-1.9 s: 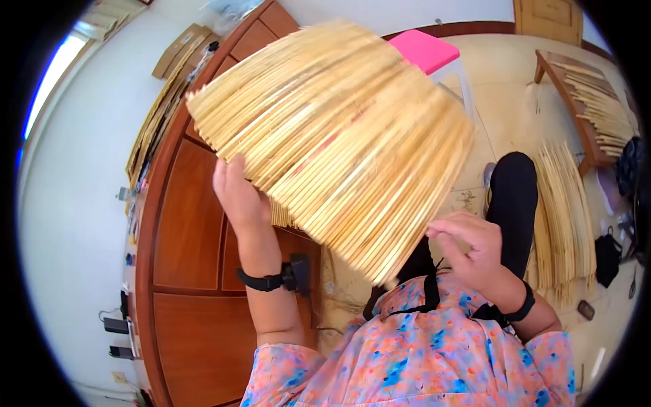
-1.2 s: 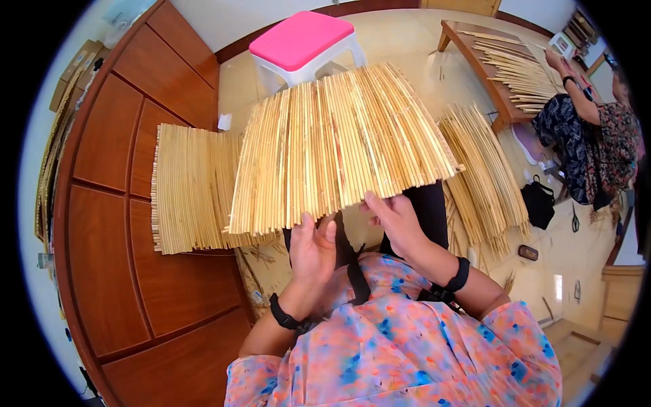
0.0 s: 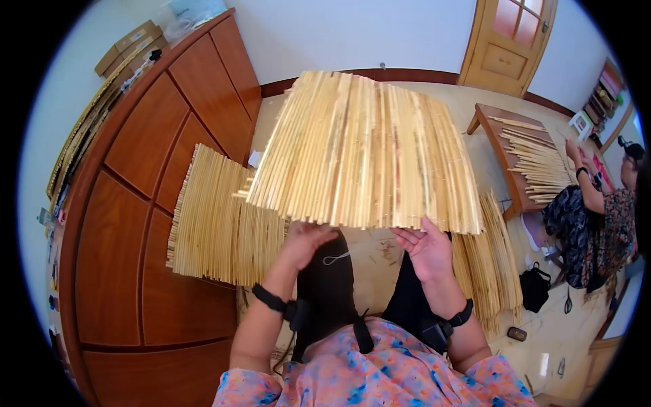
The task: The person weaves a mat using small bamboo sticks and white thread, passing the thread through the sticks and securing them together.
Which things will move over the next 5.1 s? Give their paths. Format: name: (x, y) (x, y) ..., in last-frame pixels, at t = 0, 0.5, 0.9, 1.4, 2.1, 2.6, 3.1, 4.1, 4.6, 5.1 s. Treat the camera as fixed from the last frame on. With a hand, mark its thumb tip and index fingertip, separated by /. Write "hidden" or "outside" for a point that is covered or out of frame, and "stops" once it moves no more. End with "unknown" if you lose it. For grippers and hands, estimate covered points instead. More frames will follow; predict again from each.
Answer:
bamboo stick mat: (366, 155) (435, 115) (430, 124) (379, 181) (371, 213) (376, 209) (382, 210) (380, 210) (384, 211) (382, 217)
pink and white plastic stool: (347, 113) (338, 114) (333, 115) (355, 136) stops
needle with white thread: (336, 258) hidden hidden hidden hidden hidden hidden (394, 264) (426, 224) (375, 134)
left hand: (326, 224)/(326, 213) (351, 154)/(339, 138) (355, 167)/(342, 159) (353, 246)/(357, 233) (374, 280)/(378, 268) (383, 270)/(385, 266) (368, 257)/(367, 258) (397, 250)/(398, 266) (423, 241)/(425, 246) outside
right hand: (425, 217)/(409, 216) (501, 209)/(487, 196) (495, 212)/(481, 198) (440, 254)/(429, 250) (398, 269)/(389, 271) (387, 276)/(383, 272) (391, 273)/(386, 274) (393, 274)/(387, 277) (388, 278)/(385, 278) (387, 280)/(386, 292)

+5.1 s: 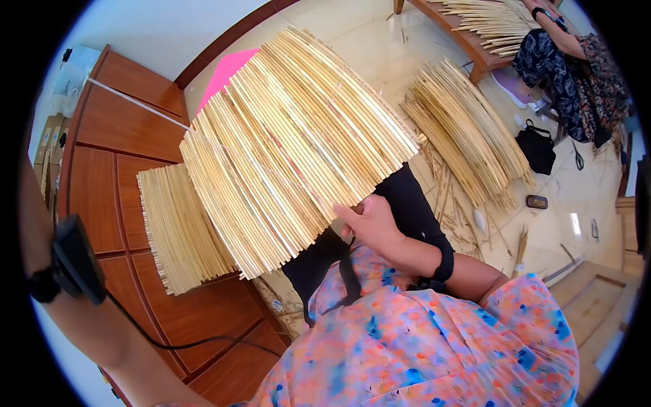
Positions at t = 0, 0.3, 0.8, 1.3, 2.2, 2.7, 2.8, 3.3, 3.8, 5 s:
bamboo stick mat: (295, 144) (294, 149) (294, 149) (303, 144) (312, 147) (313, 147) (313, 147) (312, 148) (310, 142) (221, 197)
needle with white thread: (142, 105) (145, 112) (183, 129) (310, 176) (324, 183) (325, 182) (325, 182) (345, 185) (358, 189) (290, 302)
right hand: (335, 210)/(343, 222) (340, 204)/(338, 204) (351, 197)/(349, 196) (359, 196)/(354, 190) (360, 201)/(355, 191) (360, 201)/(355, 191) (360, 201)/(355, 191) (359, 201)/(355, 192) (361, 196)/(359, 173) (317, 251)/(303, 218)

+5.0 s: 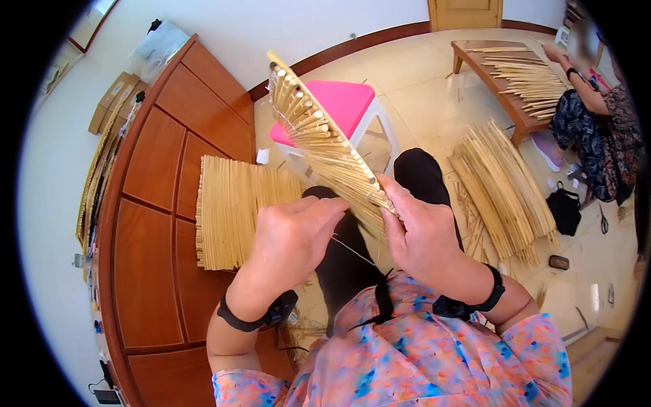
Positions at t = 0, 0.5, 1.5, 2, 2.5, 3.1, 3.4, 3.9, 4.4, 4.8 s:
bamboo stick mat: (331, 153) (311, 167) (318, 168) (317, 172) (308, 171) (288, 218) (292, 195) (346, 157) (357, 155) (363, 152)
left hand: (334, 214)/(343, 205) (314, 244)/(323, 231) (324, 241)/(327, 231) (322, 245)/(317, 240) (256, 205)/(245, 192) (169, 292)/(123, 242) (200, 290)/(167, 258) (317, 243)/(318, 233) (324, 244)/(325, 224) (376, 215)/(378, 210)
right hand: (384, 211)/(383, 179) (370, 256)/(364, 216) (368, 257)/(363, 220) (363, 264)/(356, 223) (368, 259)/(360, 223) (347, 331)/(329, 309) (333, 297)/(314, 281) (396, 225)/(395, 220) (383, 193)/(382, 196) (390, 197)/(389, 203)

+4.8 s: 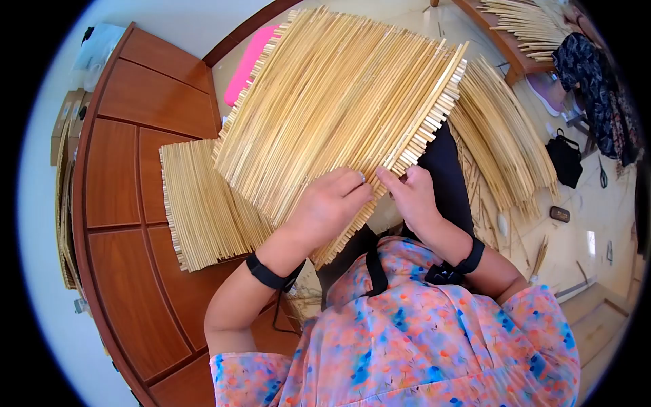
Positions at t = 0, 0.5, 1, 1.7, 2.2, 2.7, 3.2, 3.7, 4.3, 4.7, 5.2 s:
bamboo stick mat: (336, 114) (341, 110) (343, 111) (341, 112) (345, 120) (342, 122) (343, 122) (345, 124) (346, 124) (349, 124) (369, 110)
needle with white thread: hidden hidden hidden (364, 171) (341, 151) (235, 134) (331, 172) (339, 180) (343, 180) (364, 176) (400, 171)
left hand: (364, 199)/(365, 194) (376, 188)/(376, 187) (380, 188)/(366, 186) (369, 141)/(380, 157) (309, 66)/(331, 61) (84, 64)/(98, 50) (339, 194)/(350, 176) (360, 203)/(372, 189) (362, 201)/(376, 188) (363, 188)/(363, 190) (395, 174)/(399, 171)
right hand: (378, 171)/(378, 175) (383, 165)/(384, 168) (387, 162)/(384, 168) (387, 172)/(385, 174) (385, 175)/(384, 180) (387, 177)/(392, 183) (386, 177)/(387, 180) (387, 176)/(386, 178) (385, 175)/(389, 181) (388, 177)/(391, 181) (419, 140)/(419, 162)

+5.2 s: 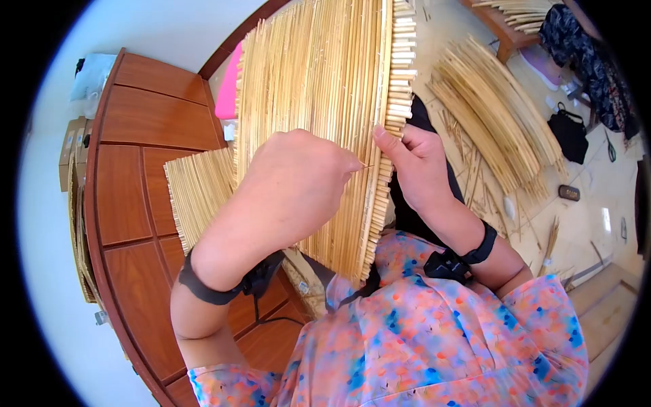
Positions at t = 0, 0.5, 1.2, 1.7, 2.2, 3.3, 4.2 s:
bamboo stick mat: (320, 112) (300, 102) (208, 242) (236, 222) (229, 211) stops
needle with white thread: (362, 166) (438, 200) (277, 302) (272, 297) hidden hidden hidden
left hand: (344, 172)/(350, 167) (332, 239)/(365, 203) (258, 291)/(264, 274) (261, 296)/(261, 287) (258, 294)/(258, 282) (261, 289)/(258, 292) (264, 287)/(259, 295)
right hand: (373, 133)/(382, 155) (442, 15)/(510, 134) (217, 252)/(255, 241) (332, 297)/(296, 271) (326, 293)/(288, 266) (322, 296)/(283, 263) (327, 308)/(284, 264)

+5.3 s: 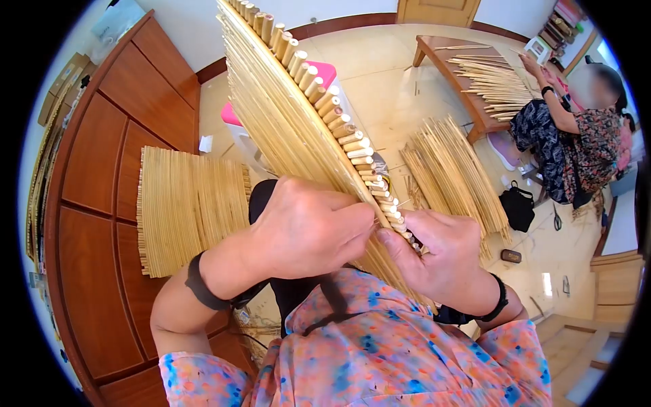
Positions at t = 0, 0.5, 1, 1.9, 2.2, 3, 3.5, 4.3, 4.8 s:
bamboo stick mat: (305, 148) (327, 150) (322, 142) (321, 136) (323, 140) (339, 147) (339, 145) stops
needle with white thread: (376, 226) (374, 217) (392, 219) (379, 218) (379, 212) (371, 209) (390, 207) stops
left hand: (360, 227)/(344, 228) (347, 231)/(331, 230) (378, 230)/(358, 230) (364, 234)/(347, 231) (350, 229)/(328, 229) (321, 202)/(328, 212) (366, 224)/(345, 241) (366, 223)/(354, 232) (353, 230)/(373, 209)
right hand: (383, 237)/(389, 218) (396, 220)/(407, 213) (394, 233)/(401, 219) (393, 230)/(398, 212) (397, 220)/(402, 210) (410, 206)/(416, 187) (410, 207)/(418, 187) (411, 208)/(416, 189) (402, 216)/(412, 191)

